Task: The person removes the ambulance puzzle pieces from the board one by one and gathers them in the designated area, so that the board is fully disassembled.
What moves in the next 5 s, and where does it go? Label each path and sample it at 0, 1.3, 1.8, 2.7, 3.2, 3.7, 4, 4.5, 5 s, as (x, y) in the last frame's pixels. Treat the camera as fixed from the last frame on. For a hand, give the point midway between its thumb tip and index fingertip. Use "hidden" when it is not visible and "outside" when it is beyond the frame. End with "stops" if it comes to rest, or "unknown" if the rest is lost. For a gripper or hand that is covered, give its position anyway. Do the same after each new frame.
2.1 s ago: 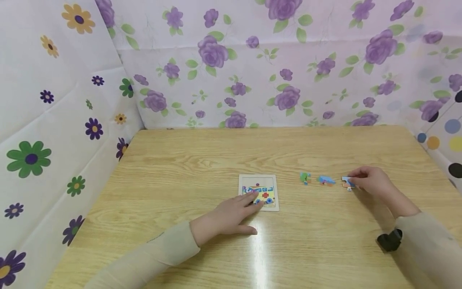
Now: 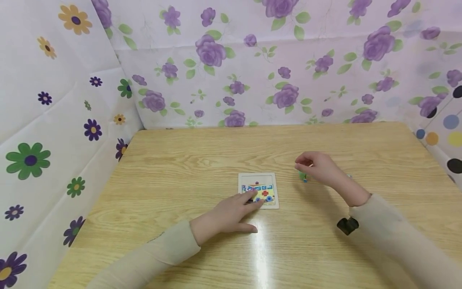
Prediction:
right hand: (291, 164) (263, 182) stops

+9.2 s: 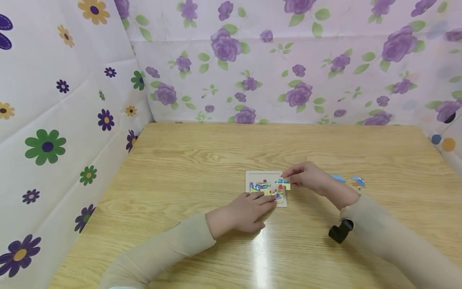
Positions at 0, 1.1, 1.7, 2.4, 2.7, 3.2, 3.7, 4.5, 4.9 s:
puzzle piece with windows and red cross: (283, 184) (331, 183) (359, 186) (366, 201) (364, 202) stops
right hand: (281, 178) (327, 178) (353, 180) (359, 195) (358, 196) (357, 192) (345, 181) (305, 172) (286, 173)

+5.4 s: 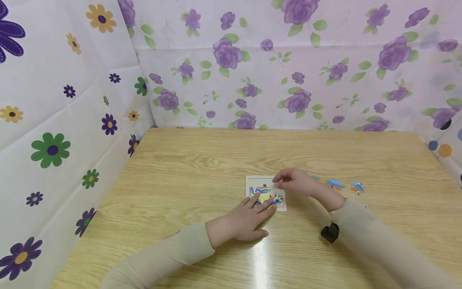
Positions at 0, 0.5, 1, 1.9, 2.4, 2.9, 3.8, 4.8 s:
puzzle piece with red siren: (265, 192) (265, 192) (264, 193) (264, 191) (269, 187) (283, 190) (313, 203) (317, 206)
right hand: (271, 182) (264, 185) (262, 185) (261, 181) (266, 178) (279, 180) (309, 192) (309, 195)

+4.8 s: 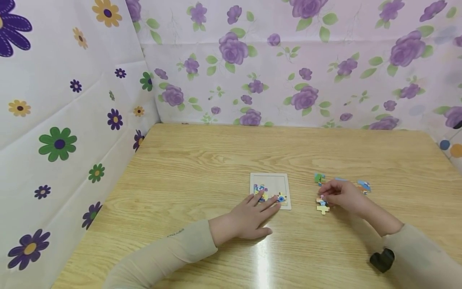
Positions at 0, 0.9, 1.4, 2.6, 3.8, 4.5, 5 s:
right hand: (315, 194) (317, 192) (320, 183) (273, 177) (259, 185) stops

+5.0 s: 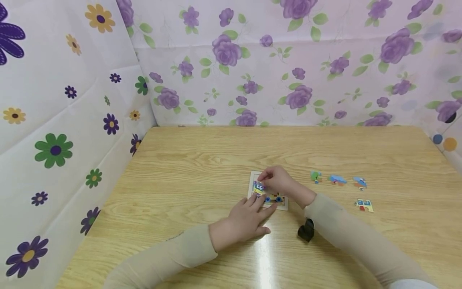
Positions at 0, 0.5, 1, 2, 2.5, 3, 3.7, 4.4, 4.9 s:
puzzle piece with red siren: (320, 207) (320, 207) (320, 207) (320, 207) (320, 207) (320, 207) (330, 209) (337, 208) (337, 207)
puzzle piece with ambulance windshield: (259, 188) (259, 187) (259, 186) (282, 192) (295, 198) (296, 201) (307, 203) (315, 199) (316, 199)
right hand: (258, 181) (258, 181) (258, 180) (280, 186) (292, 191) (294, 194) (304, 196) (312, 191) (315, 191)

